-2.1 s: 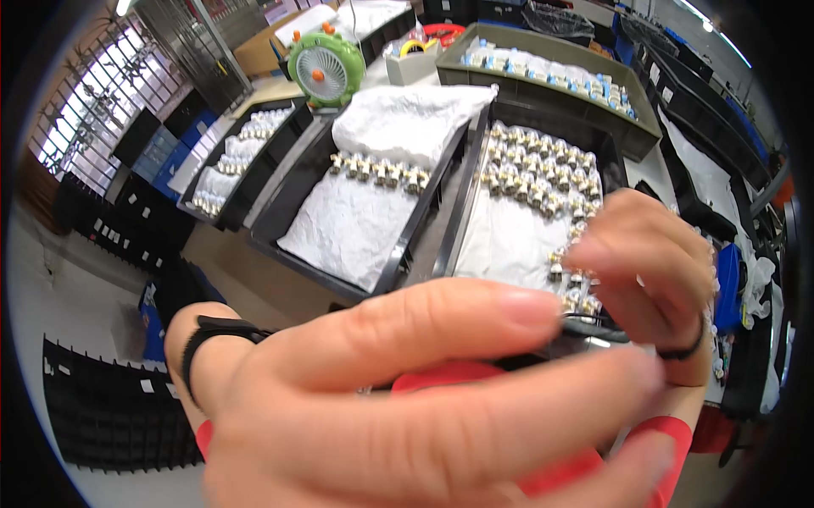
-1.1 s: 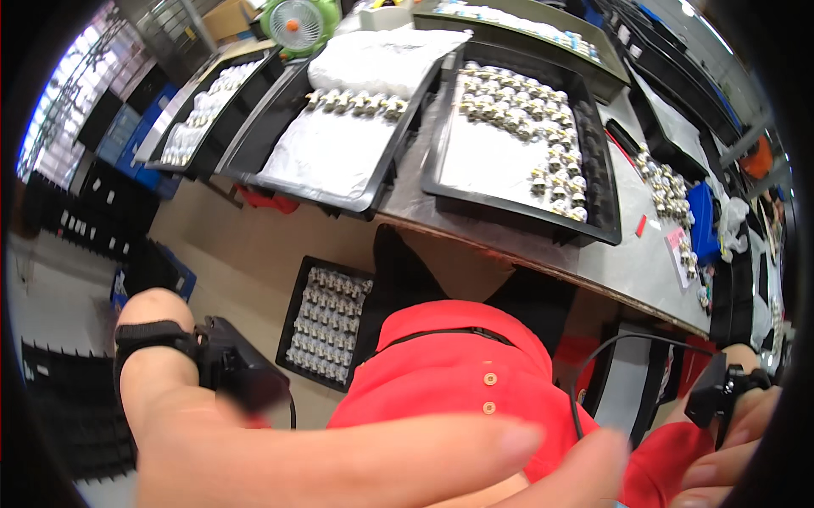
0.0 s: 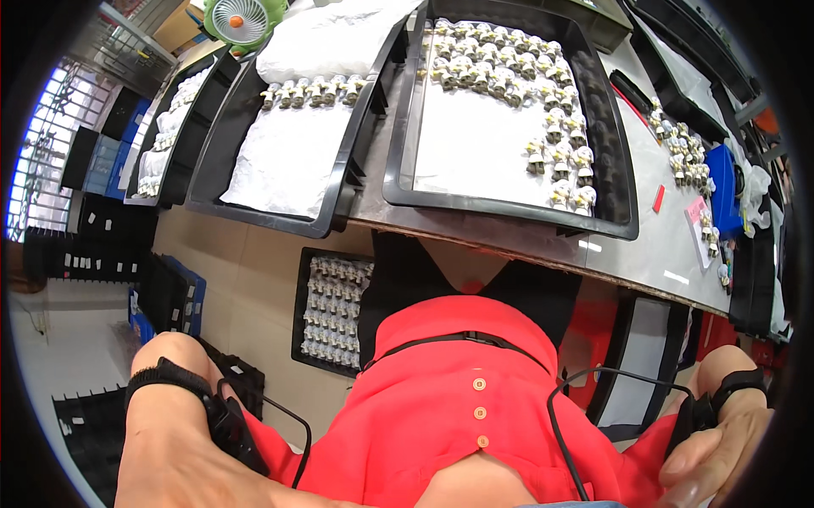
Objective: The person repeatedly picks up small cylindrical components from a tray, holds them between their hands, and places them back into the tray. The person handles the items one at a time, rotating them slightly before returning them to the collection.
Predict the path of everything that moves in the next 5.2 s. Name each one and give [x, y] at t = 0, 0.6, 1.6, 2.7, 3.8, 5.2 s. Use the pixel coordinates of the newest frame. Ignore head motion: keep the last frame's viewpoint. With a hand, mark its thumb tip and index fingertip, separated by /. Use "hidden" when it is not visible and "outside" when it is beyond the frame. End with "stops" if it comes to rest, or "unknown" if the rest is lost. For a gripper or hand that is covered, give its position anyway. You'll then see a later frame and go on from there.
small white-haired figurine: [535, 156] [535, 156] [535, 156] [531, 145] [461, 67] [453, 71]
right hand: outside/[727, 443] [695, 456]/[697, 426] unknown

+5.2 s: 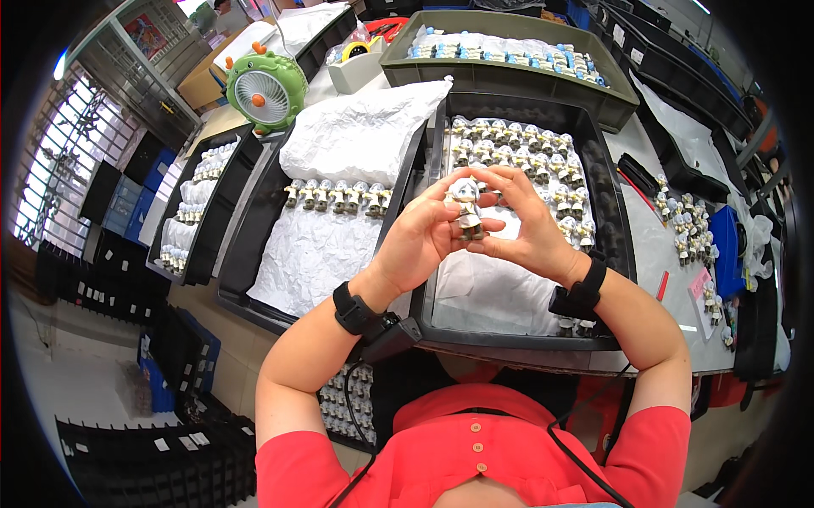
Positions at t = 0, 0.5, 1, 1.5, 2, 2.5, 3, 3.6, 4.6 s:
small white-haired figurine: [467, 207] [472, 207] [475, 205] [474, 212] [474, 220] [473, 218] [473, 215] [472, 212] [418, 212]
left hand: [452, 201]/[475, 171] [442, 184]/[467, 174] [433, 183]/[446, 180] [458, 201]/[470, 189] [480, 227]/[496, 203] [467, 208]/[497, 196] [463, 203]/[495, 195] [470, 206]/[499, 188] [501, 208]/[494, 174]
right hand: [472, 249]/[473, 174] [473, 248]/[472, 177] [473, 246]/[475, 174] [479, 244]/[481, 183] [475, 250]/[471, 190] [468, 262]/[474, 188] [469, 259]/[473, 185] [479, 256]/[476, 179] [427, 85]/[433, 86]

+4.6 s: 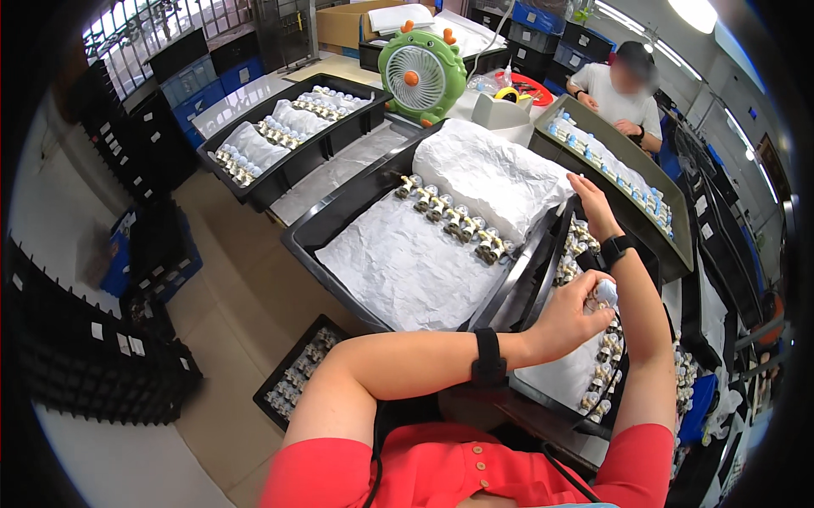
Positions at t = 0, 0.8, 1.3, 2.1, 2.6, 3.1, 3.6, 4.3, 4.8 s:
small white-haired figurine: [603, 296] [603, 293] [614, 301] [496, 272] [452, 261] [466, 249] [464, 264] [466, 273] [465, 265]
white tissue paper sheet: [490, 175] [486, 172] [493, 159] [418, 248] [401, 240] stops
left hand: [611, 311]/[614, 284] [612, 308]/[613, 280] [618, 318]/[624, 281] [401, 287]/[391, 277] [474, 272]/[467, 255] [480, 252]/[471, 235] [475, 269]/[467, 252] [475, 269]/[470, 260] [470, 258]/[462, 238]
right hand: [571, 175]/[567, 175] [553, 183]/[562, 187] [494, 267]/[487, 255] [466, 354]/[462, 332] [502, 362]/[502, 341] [525, 405]/[521, 381] [573, 381]/[571, 356] [589, 323]/[589, 306] [601, 292]/[613, 276]

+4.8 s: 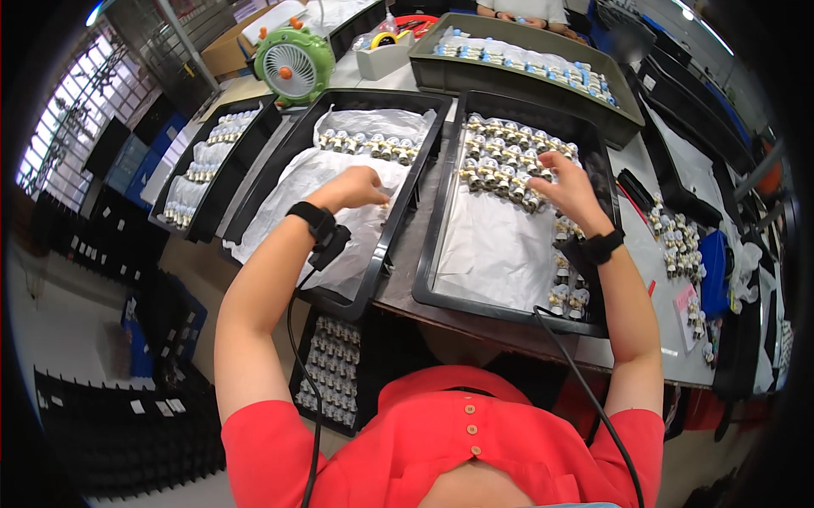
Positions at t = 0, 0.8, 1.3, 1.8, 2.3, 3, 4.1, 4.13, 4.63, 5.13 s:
small white-haired figurine: [544, 178] [486, 189] [487, 181] [486, 184] [490, 181] [483, 194] [479, 176] [479, 176] [478, 174] [458, 168]
left hand: [384, 200]/[374, 186] [490, 200]/[491, 159] [480, 195]/[476, 157] [478, 183]/[478, 160] [465, 176]/[477, 160] [476, 192]/[499, 179] [462, 168]/[491, 170] [463, 169]/[491, 170] [463, 168]/[486, 163] [454, 156]/[461, 144]
right hand: [533, 180]/[542, 159] [482, 227]/[496, 147] [482, 224]/[507, 137] [479, 225]/[503, 138] [483, 222]/[510, 137] [475, 233]/[487, 169] [478, 218]/[499, 196] [479, 218]/[499, 197] [481, 214]/[501, 196] [491, 202]/[499, 193]

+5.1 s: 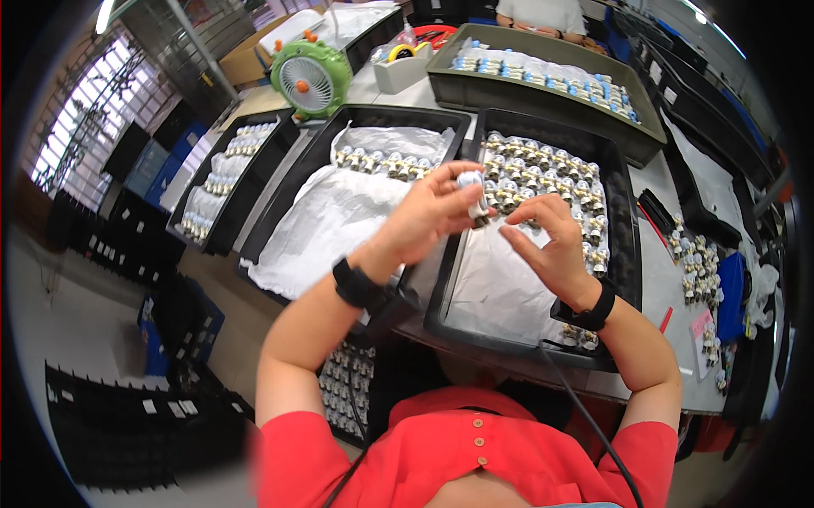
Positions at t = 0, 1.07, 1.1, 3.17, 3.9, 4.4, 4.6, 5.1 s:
small white-haired figurine: [474, 198] [394, 229] stops
small white-haired figurine: hidden [552, 199] [552, 200] [500, 213] stops
left hand: [471, 183]/[479, 168] [402, 224]/[388, 217] [402, 223]/[389, 218] [486, 207]/[494, 183] [504, 231]/[512, 196] [496, 214]/[513, 200] [494, 212]/[513, 201] [490, 207]/[504, 188]
right hand: [508, 231]/[517, 223] [543, 202]/[552, 187] [542, 207]/[553, 186] [498, 249]/[527, 164] [498, 246]/[516, 183] stops

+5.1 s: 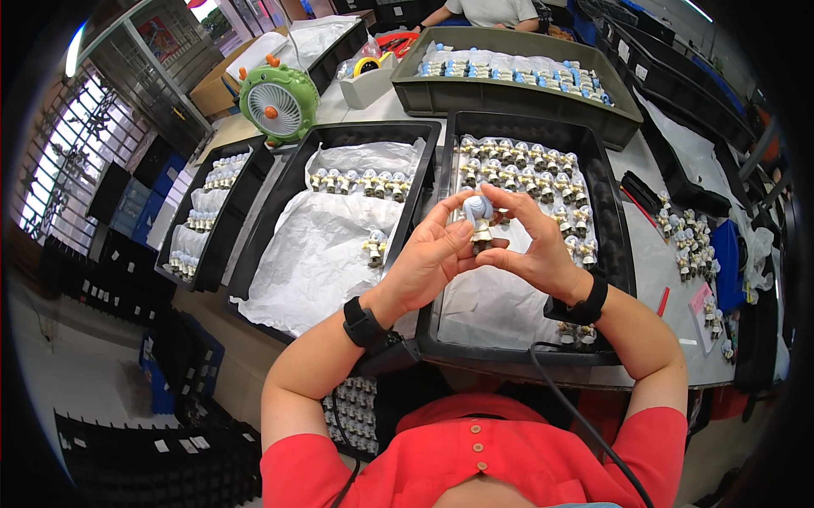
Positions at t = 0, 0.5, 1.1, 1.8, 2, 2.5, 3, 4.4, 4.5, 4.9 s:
small white-haired figurine: [480, 221] [471, 219] [473, 217] [481, 202] [480, 203] [472, 209] [343, 224] [355, 249] stops
left hand: [467, 217]/[481, 194] [464, 221]/[465, 195] [461, 221]/[461, 194] [470, 226]/[464, 186] [466, 221]/[462, 188] [469, 216]/[458, 194] [356, 225]/[351, 207] [391, 189]/[392, 167] [434, 204]/[431, 159] [489, 234]/[479, 191]
right hand: [481, 260]/[487, 188] [482, 250]/[486, 215] [486, 248]/[497, 218] [505, 219]/[507, 215] [507, 217]/[504, 219] [496, 225]/[496, 226] [490, 225]/[481, 215] [491, 222]/[481, 153] [491, 232]/[492, 153] [486, 252]/[500, 204]

